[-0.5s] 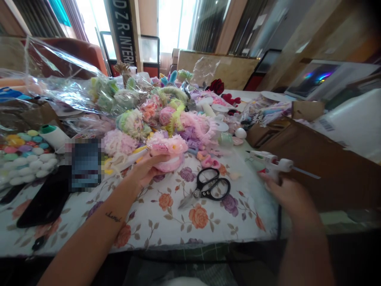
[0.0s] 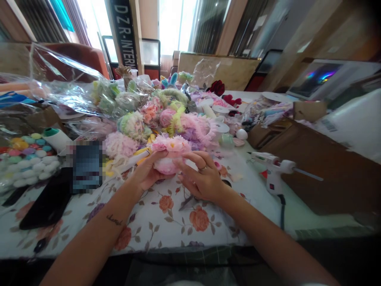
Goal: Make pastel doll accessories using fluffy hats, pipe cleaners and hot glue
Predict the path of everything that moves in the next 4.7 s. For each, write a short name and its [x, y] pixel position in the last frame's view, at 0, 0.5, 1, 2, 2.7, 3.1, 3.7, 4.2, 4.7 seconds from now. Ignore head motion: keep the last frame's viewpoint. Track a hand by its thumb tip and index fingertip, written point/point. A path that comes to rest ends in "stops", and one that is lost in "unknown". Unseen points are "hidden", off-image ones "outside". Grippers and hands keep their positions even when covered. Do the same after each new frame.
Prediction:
left hand: [168, 152]/[170, 150] [172, 159]/[174, 154] [172, 160]/[174, 155] [170, 154]/[172, 151] [175, 162]/[178, 155] [169, 154]/[173, 149] [170, 153]/[172, 151] [168, 150]/[169, 148] [169, 152]/[170, 149]
right hand: [181, 175]/[173, 164] [180, 173]/[176, 155] [179, 175]/[174, 160] [186, 170]/[185, 153] [180, 172]/[176, 155] [182, 166]/[179, 149] [178, 172]/[175, 153] [185, 165]/[183, 148] [184, 166]/[181, 149]

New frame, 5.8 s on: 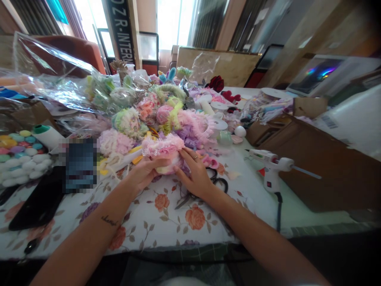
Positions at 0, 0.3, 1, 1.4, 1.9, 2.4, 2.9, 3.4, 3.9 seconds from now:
pink fluffy doll with pastel hat: [165, 153] [166, 154] [173, 157] [164, 153] [171, 156] [173, 158] [172, 154] [171, 158] [173, 151]
left hand: [171, 160]/[171, 153] [170, 155]/[170, 146] [166, 152]/[171, 149] [172, 158]/[173, 150] [172, 163]/[170, 145] [170, 163]/[172, 149] [174, 160]/[175, 147] [174, 167]/[171, 147] [162, 146]/[169, 145]
right hand: [175, 167]/[176, 148] [180, 158]/[178, 153] [189, 149]/[187, 156] [174, 162]/[177, 150] [183, 156]/[178, 154] [189, 152]/[184, 153] [178, 159]/[178, 152] [184, 155]/[179, 158] [197, 146]/[194, 142]

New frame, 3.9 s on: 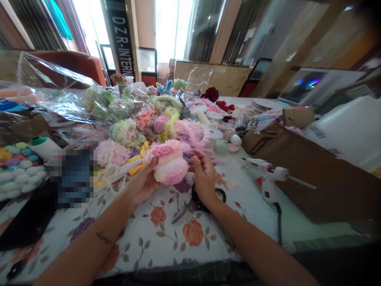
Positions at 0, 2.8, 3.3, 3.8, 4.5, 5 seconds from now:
pink fluffy doll with pastel hat: [169, 162] [183, 191] [155, 162] [168, 165] [177, 162] [182, 160]
left hand: [159, 157]/[165, 156] [173, 199]/[176, 161] unknown

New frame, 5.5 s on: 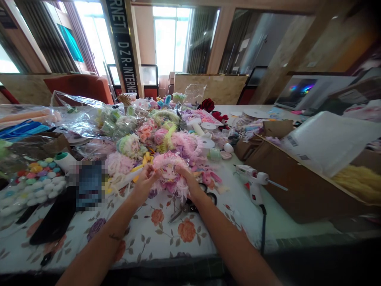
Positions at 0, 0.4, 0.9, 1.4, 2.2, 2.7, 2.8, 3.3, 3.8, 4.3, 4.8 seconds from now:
pink fluffy doll with pastel hat: [170, 172] [176, 170] [165, 172] [160, 169] [158, 168] [154, 167] [156, 167] [149, 165] [157, 167] [151, 165] [158, 168]
left hand: [160, 170]/[157, 169] [163, 178]/[161, 175] [161, 173]/[162, 163] [160, 174]/[152, 156] [159, 171]/[149, 156] [153, 166]/[154, 161] [155, 167]/[156, 161] [143, 160]/[146, 158] [157, 168]/[152, 158] [148, 164]/[149, 160] [159, 171]/[149, 155]
right hand: [176, 166]/[173, 159] [187, 158]/[179, 158] [173, 168]/[168, 163] [166, 172]/[164, 166] [166, 172]/[165, 172] [174, 167]/[177, 165] [168, 169]/[173, 167] [170, 177]/[164, 175] [171, 169]/[173, 168] [168, 174]/[169, 175] [170, 166]/[171, 169]

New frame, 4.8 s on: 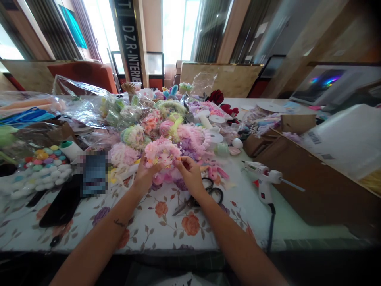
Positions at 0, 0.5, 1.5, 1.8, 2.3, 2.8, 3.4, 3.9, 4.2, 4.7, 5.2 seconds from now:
pink fluffy doll with pastel hat: [163, 160] [162, 160] [178, 161] [183, 158] [175, 163] [175, 163] [180, 163] [180, 166] [177, 167] stops
left hand: [165, 164]/[154, 147] [160, 160]/[161, 155] [164, 170]/[165, 160] [166, 171]/[169, 169] [163, 162]/[158, 159] [169, 167]/[162, 167] [151, 150]/[150, 150] [176, 160]/[171, 149] [175, 156]/[170, 140] [183, 156]/[181, 151] [180, 152]/[179, 143]
right hand: [176, 160]/[177, 162] [175, 166]/[177, 168] [182, 156]/[180, 152] [189, 152]/[185, 150] [176, 163]/[179, 152] [180, 160]/[180, 150] [184, 165]/[185, 152] [180, 170]/[180, 153] [178, 172]/[178, 155] [176, 174]/[181, 152] [179, 171]/[178, 157]

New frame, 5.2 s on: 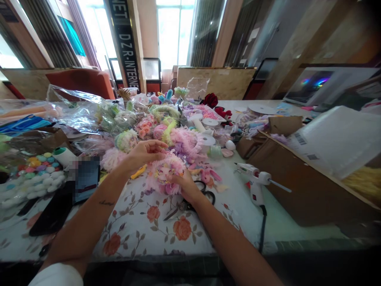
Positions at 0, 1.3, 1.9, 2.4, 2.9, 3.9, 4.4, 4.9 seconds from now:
pink fluffy doll with pastel hat: [166, 173] [171, 169] [167, 171] [166, 173] [189, 155] [184, 156] [173, 165] [168, 170]
left hand: [168, 156]/[168, 147] [165, 155]/[163, 150] [162, 149]/[163, 146] [165, 155]/[164, 150] [162, 152]/[162, 148] unknown
right hand: [168, 175]/[168, 161] [172, 168]/[176, 159] [169, 173]/[170, 160] [168, 175]/[168, 160] [199, 154]/[194, 150] [192, 154]/[188, 151] [178, 165]/[178, 155] [169, 172]/[172, 156]

